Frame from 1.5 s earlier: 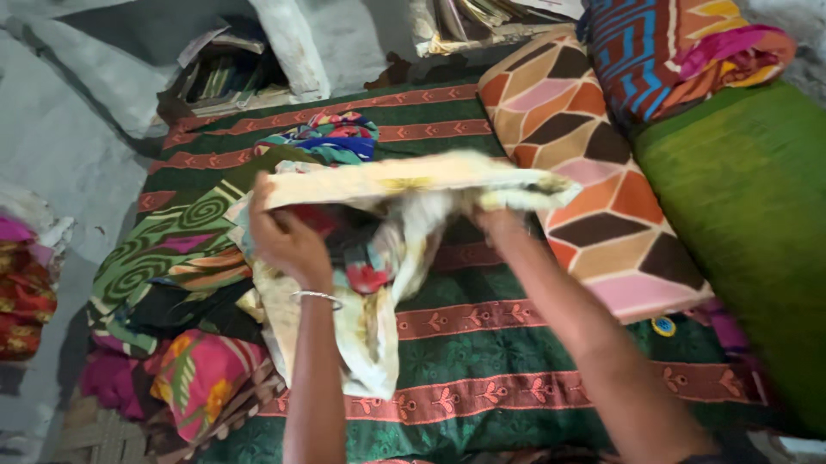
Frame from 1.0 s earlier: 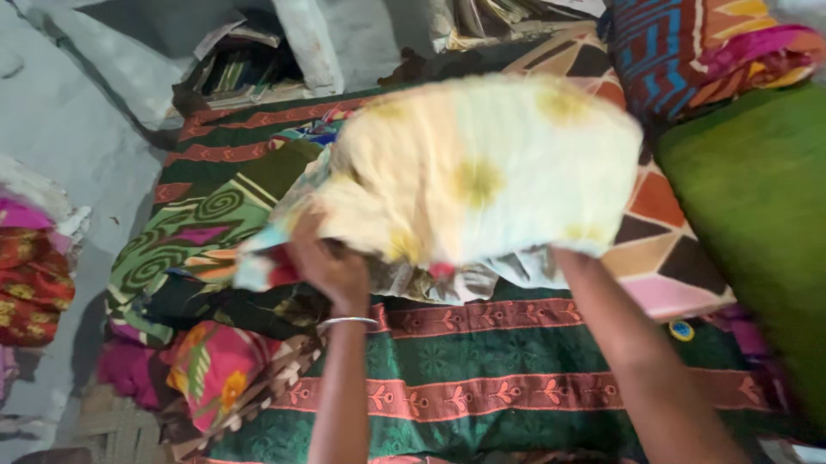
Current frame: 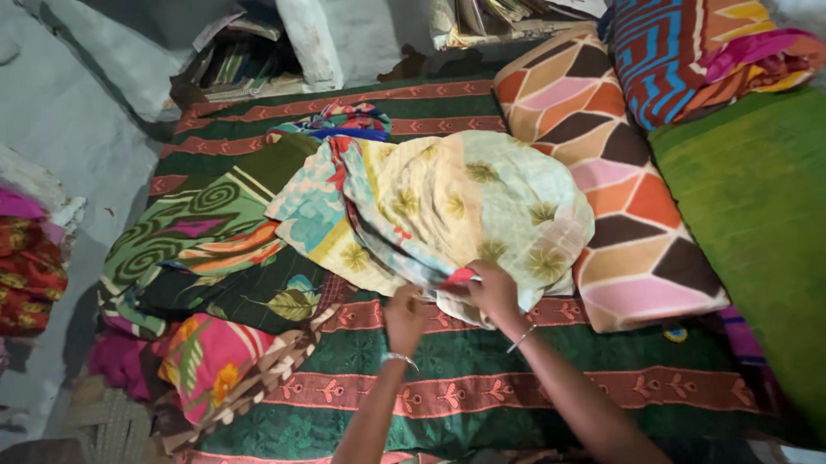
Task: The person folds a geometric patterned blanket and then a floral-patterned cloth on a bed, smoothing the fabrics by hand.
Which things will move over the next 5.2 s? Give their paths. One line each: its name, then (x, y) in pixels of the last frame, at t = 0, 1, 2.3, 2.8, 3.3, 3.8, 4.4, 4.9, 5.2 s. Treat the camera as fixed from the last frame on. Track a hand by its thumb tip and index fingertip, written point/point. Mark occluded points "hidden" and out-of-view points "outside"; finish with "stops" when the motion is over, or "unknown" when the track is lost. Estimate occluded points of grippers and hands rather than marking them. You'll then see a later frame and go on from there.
cream floral cloth with light blue border: (445, 219) (459, 230) (450, 222) stops
left hand: (419, 301)/(419, 292) (413, 241)/(411, 235) (514, 280)/(511, 271) (509, 275)/(502, 265) (482, 279)/(483, 269) (481, 281)/(480, 272) (464, 279)/(462, 272) (449, 264)/(454, 252) (471, 269)/(478, 251)
right hand: (469, 280)/(467, 268) (592, 308)/(595, 286) (561, 270)/(564, 261) (562, 273)/(569, 266) (564, 272)/(574, 271) (546, 282)/(549, 272) (551, 242)/(554, 235) (572, 245)/(573, 237) (494, 283)/(498, 249)

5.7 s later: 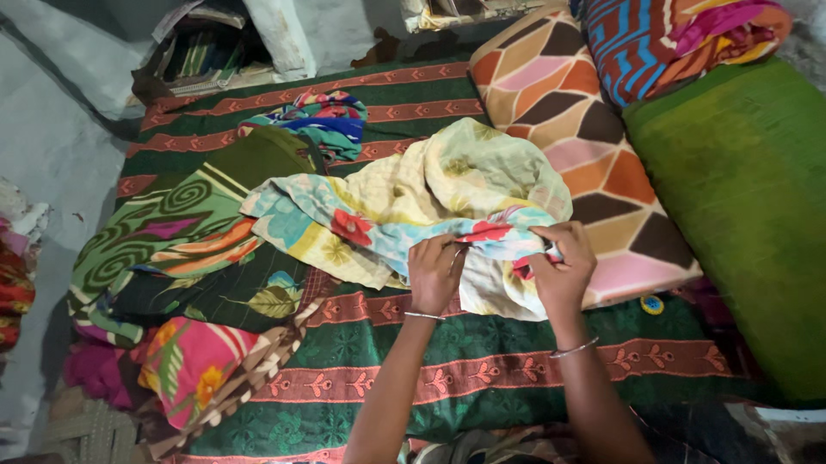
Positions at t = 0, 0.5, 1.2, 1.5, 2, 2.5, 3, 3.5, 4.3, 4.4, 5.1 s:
cream floral cloth with light blue border: (439, 213) (440, 216) (444, 217) (445, 218) (445, 212) (446, 219) (459, 227) (459, 228) (475, 228) (484, 228) (456, 198)
left hand: (464, 255)/(459, 247) (442, 264)/(446, 254) (401, 250)/(397, 242) (425, 263)/(424, 251) (466, 267)/(469, 257) (417, 268)/(411, 242) (376, 271)/(379, 253) (416, 276)/(391, 244) (355, 231)/(361, 210) (381, 251)/(386, 236) (328, 215)/(314, 196)
right hand: (535, 250)/(535, 228) (545, 247)/(545, 228) (592, 231)/(598, 222) (602, 236)/(609, 229) (475, 279)/(480, 246) (508, 277)/(510, 265) (564, 256)/(570, 245) (556, 254)/(563, 245) (629, 188)/(636, 185) (623, 196)/(629, 193) (588, 137)/(594, 129)

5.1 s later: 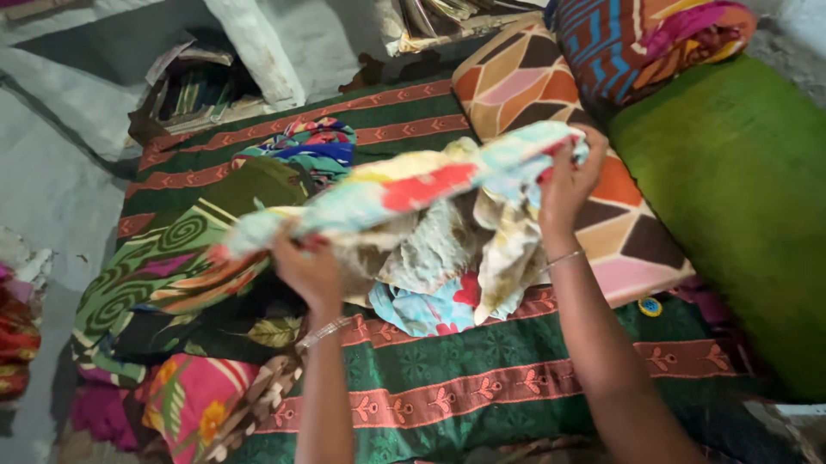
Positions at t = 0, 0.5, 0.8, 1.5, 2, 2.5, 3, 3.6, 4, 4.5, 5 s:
cream floral cloth with light blue border: (439, 217) (451, 235) (454, 230) (449, 232) (452, 236) (464, 236) stops
left hand: (314, 244)/(298, 226) (403, 303)/(404, 288) (402, 300)/(402, 283) (399, 301)/(395, 293) (413, 299)/(402, 281) (432, 295)/(419, 282) (444, 328)/(433, 287) (424, 313)/(425, 318) (402, 314)/(393, 304) (409, 315)/(399, 305) (422, 321)/(422, 323)
right hand: (564, 147)/(569, 139) (532, 241)/(547, 210) (449, 295)/(446, 274) (455, 276)/(453, 266) (462, 266)/(459, 257) (507, 252)/(499, 234) (515, 272)/(510, 249) (464, 320)/(460, 300) (466, 274)/(470, 273) (459, 277)/(465, 263) (440, 324)/(434, 299)

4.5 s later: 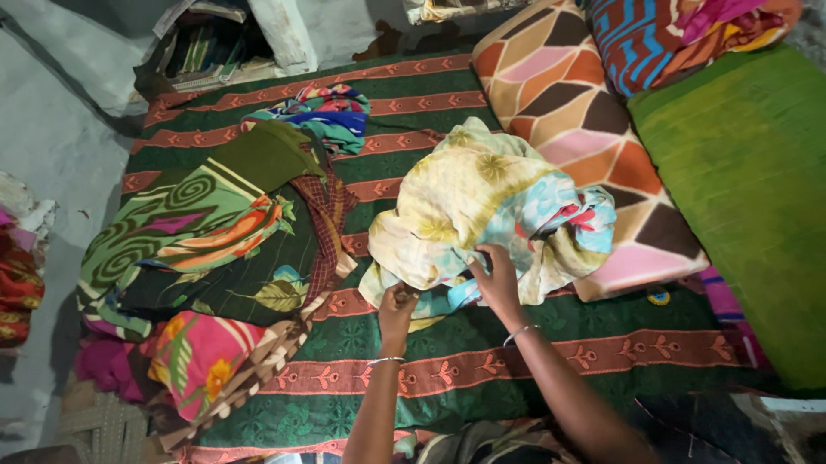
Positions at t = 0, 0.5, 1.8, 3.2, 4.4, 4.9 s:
cream floral cloth with light blue border: (483, 217) (482, 219) (489, 221) (469, 221) (471, 232) (472, 229)
left hand: (416, 296)/(407, 286) (430, 303)/(430, 304) (435, 288)/(427, 281) (310, 249)/(292, 236) (308, 258)/(299, 250) (307, 262)/(296, 253)
right hand: (471, 261)/(478, 247) (451, 306)/(446, 281) (461, 287)/(451, 276) (510, 227)/(510, 213) (513, 252)/(510, 249) (507, 255)/(511, 247)

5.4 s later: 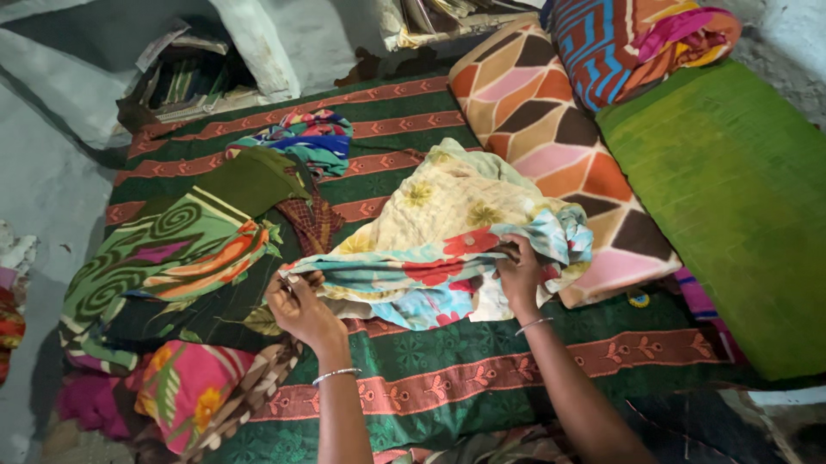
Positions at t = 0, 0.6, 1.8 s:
right hand: (500, 259)/(501, 239) (504, 245)/(509, 225) (519, 242)/(520, 229)

